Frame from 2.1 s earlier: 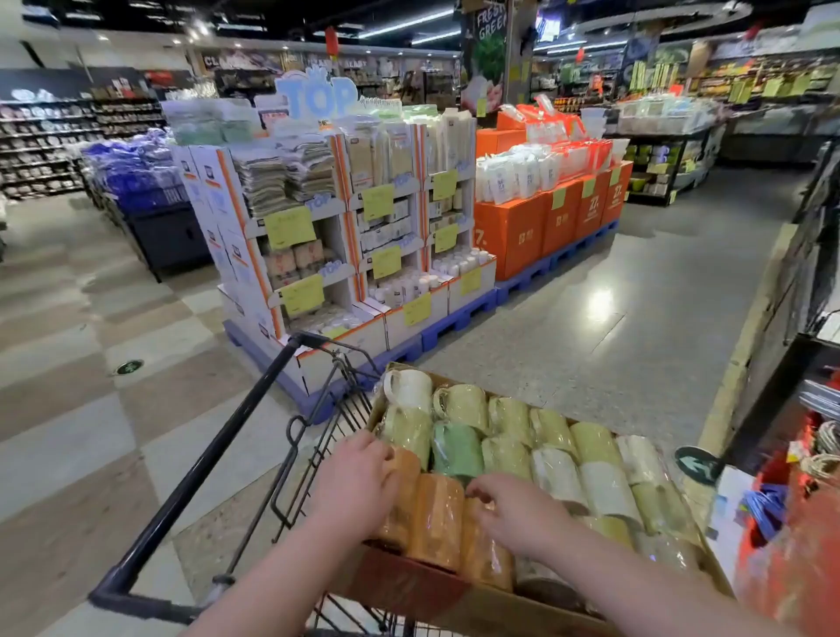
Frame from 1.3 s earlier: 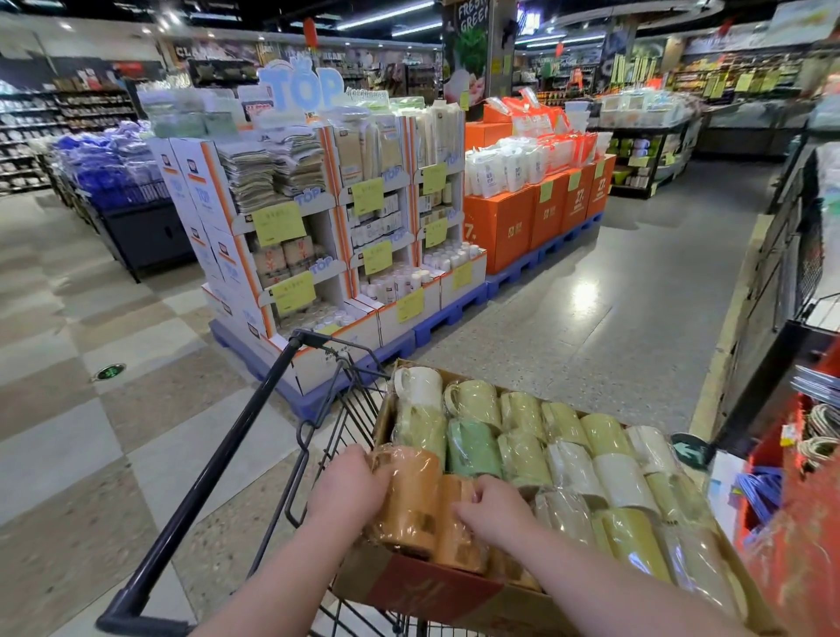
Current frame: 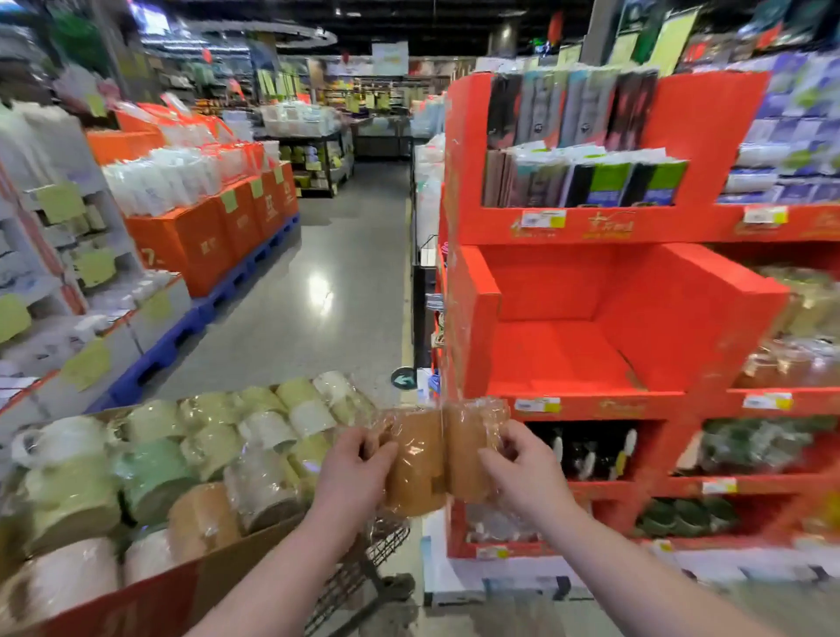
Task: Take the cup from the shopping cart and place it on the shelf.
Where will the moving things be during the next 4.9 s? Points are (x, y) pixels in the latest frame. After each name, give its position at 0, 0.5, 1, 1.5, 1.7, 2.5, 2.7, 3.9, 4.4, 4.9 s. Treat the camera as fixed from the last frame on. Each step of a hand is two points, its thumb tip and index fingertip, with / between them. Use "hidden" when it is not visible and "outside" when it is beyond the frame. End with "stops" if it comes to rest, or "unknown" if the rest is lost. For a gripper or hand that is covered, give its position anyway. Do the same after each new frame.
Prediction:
orange plastic-wrapped mug: (413, 460) (758, 553) outside outside outside outside outside (838, 328) (839, 284) (787, 284)
orange plastic-wrapped mug: (475, 450) outside outside outside outside outside outside hidden outside outside
left hand: (390, 441)/(376, 455) (726, 521)/(721, 539) outside outside outside outside (838, 352)/outside (824, 345)/(828, 349) outside/(792, 329) (818, 385)/(769, 356)
right hand: (483, 451)/(493, 454) outside outside outside outside outside outside outside/(825, 293) (834, 299)/(795, 253) (783, 297)/(753, 255)

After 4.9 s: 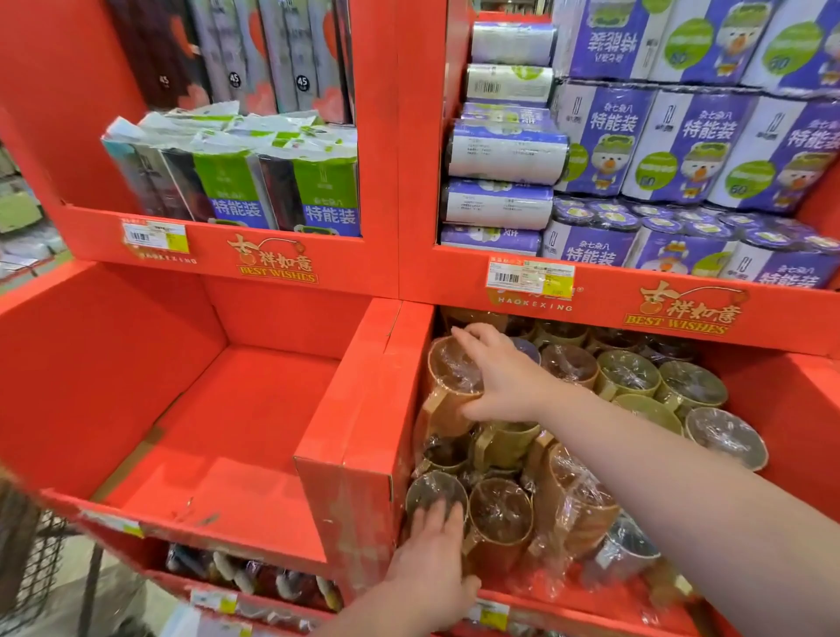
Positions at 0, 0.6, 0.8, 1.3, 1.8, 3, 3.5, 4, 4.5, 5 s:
orange plastic-wrapped mug: (454, 387) (439, 411) (455, 412) (455, 412) (455, 412) (455, 412) (455, 412) (455, 412) (455, 412) hidden
orange plastic-wrapped mug: (577, 502) (577, 502) (577, 502) (577, 499) (496, 477) (437, 492) (438, 480) (457, 489) (457, 489) hidden
left hand: (477, 568)/(454, 488) (467, 575)/(448, 499) (463, 574)/(448, 498) (468, 577)/(457, 500) (462, 603)/(447, 545) (439, 571)/(430, 527) (441, 571)/(428, 516) (434, 601)/(424, 566) outside outside
right hand: (456, 407)/(451, 320) (443, 440)/(440, 358) (478, 420)/(477, 364) (595, 521)/(545, 432) (497, 495)/(477, 399) (463, 499)/(425, 421) (470, 485)/(426, 425) (507, 532)/(496, 501) outside/(430, 600) outside

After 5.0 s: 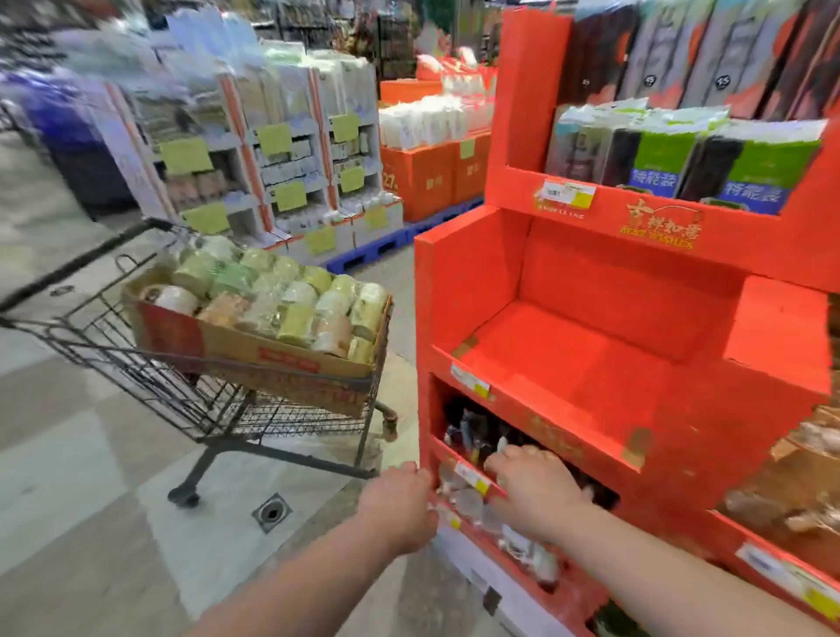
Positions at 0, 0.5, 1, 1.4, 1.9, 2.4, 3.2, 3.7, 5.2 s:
orange plastic-wrapped mug: (224, 311) (224, 311) (224, 311) (224, 311) (224, 311) (224, 311) (196, 312) (190, 304) (302, 412)
gray plastic-wrapped mug: (262, 315) (262, 315) (262, 315) (262, 315) (262, 315) (262, 315) (243, 328) (233, 306) (351, 455)
left hand: (432, 504)/(424, 482) (259, 473)/(255, 453) (201, 394)/(196, 386) (225, 346)/(219, 340) (201, 304)/(200, 298) (214, 300)/(205, 300) (181, 298)/(173, 299) (170, 288)/(174, 287) (278, 377)/(281, 380)
right hand: (487, 486)/(485, 462) (305, 444)/(302, 429) (248, 365)/(244, 359) (269, 325)/(270, 323) (252, 301)/(251, 299) (234, 297)/(236, 297) (223, 300)/(242, 301) (235, 284)/(233, 283) (322, 461)/(303, 473)

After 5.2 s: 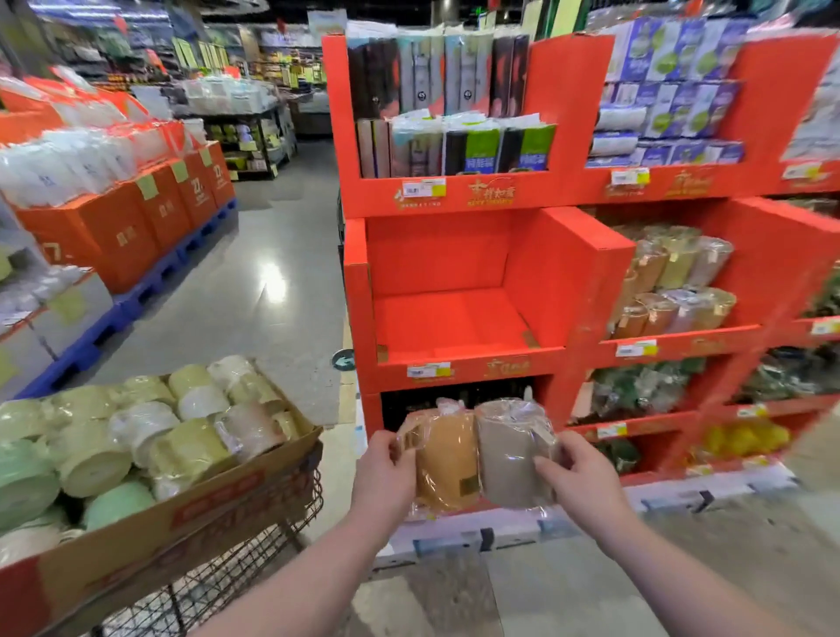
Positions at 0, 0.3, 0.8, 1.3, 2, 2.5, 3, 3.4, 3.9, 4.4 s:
orange plastic-wrapped mug: (444, 458) (559, 473) (694, 448) (698, 350) (682, 326) (684, 318) (688, 311) (687, 306) (685, 298) (716, 281)
gray plastic-wrapped mug: (513, 453) (637, 484) (773, 474) (766, 367) (730, 314) (691, 285) (666, 285) (670, 285) (659, 286) (684, 271)
left hand: (405, 444)/(407, 446) (524, 450)/(523, 452) (656, 423)/(658, 429) (666, 340)/(667, 340) (658, 323)/(660, 322) (667, 324)/(672, 322) (671, 320)/(678, 316) (667, 313)/(673, 310) (664, 304)/(670, 304) (687, 285)/(692, 283)
right hand: (538, 458)/(560, 468) (671, 499)/(703, 512) (804, 498)/(836, 506) (788, 381)/(812, 381) (748, 321)/(769, 319) (698, 291)/(706, 290) (677, 304)/(663, 301) (688, 290)/(667, 263) (667, 294)/(660, 272) (714, 250)/(700, 243)

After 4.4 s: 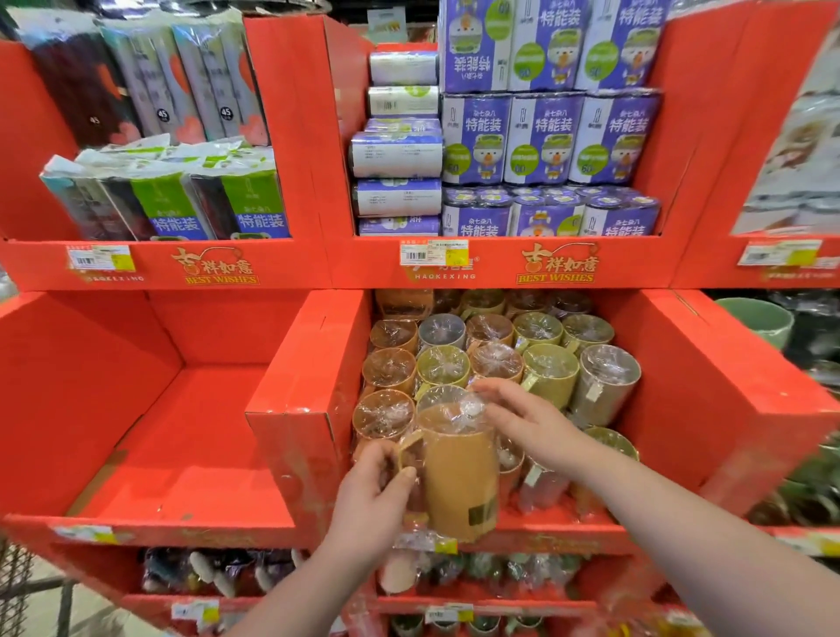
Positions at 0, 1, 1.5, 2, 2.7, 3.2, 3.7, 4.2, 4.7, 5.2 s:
orange plastic-wrapped mug: (458, 470) (507, 430) (503, 426) (505, 420) (525, 413) stops
left hand: (404, 471)/(407, 471) (453, 438)/(462, 387) (439, 434)/(458, 385) (461, 437)/(457, 385) (422, 521)/(408, 496) outside/(249, 622) outside outside outside outside
right hand: (474, 407)/(465, 386) (524, 440)/(511, 363) (521, 436)/(490, 378) (522, 443)/(506, 371) (462, 496)/(450, 474) (329, 588)/(323, 559) outside outside outside outside

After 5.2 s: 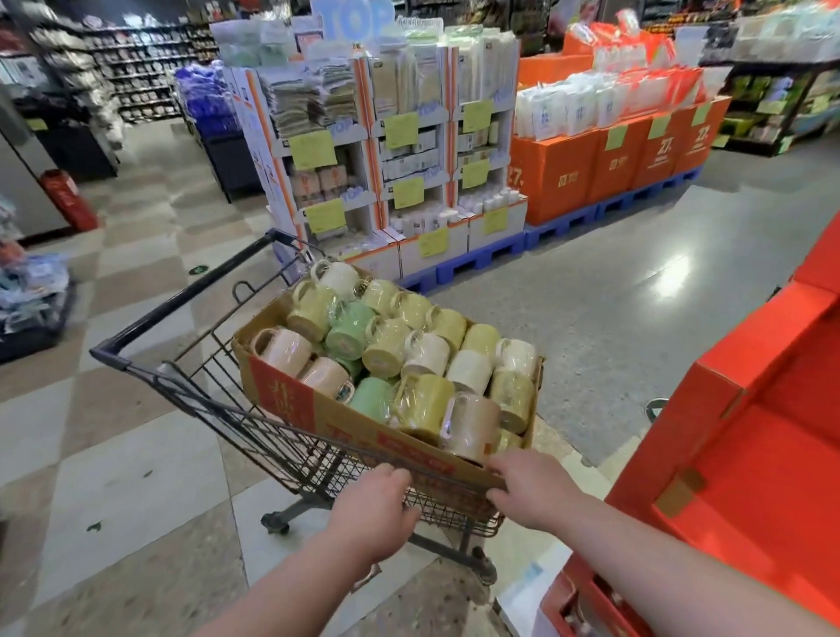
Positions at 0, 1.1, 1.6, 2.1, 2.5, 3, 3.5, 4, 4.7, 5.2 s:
yellow-green plastic-wrapped mug: (423, 406) (423, 406) (429, 408) (429, 394) (461, 418) (561, 590) outside hidden hidden hidden
taupe plastic-wrapped mug: (471, 427) (471, 427) (473, 431) (484, 418) (520, 446) outside outside hidden hidden hidden
left hand: (421, 497)/(410, 473) (417, 389)/(410, 376) (419, 379)/(407, 392) (420, 379)/(410, 380) (453, 396)/(449, 397) (548, 555)/(540, 557) outside unknown
right hand: (488, 482)/(482, 470) (433, 405)/(471, 398) (467, 405)/(485, 407) (492, 408)/(496, 411) (523, 444)/(522, 447) outside unknown

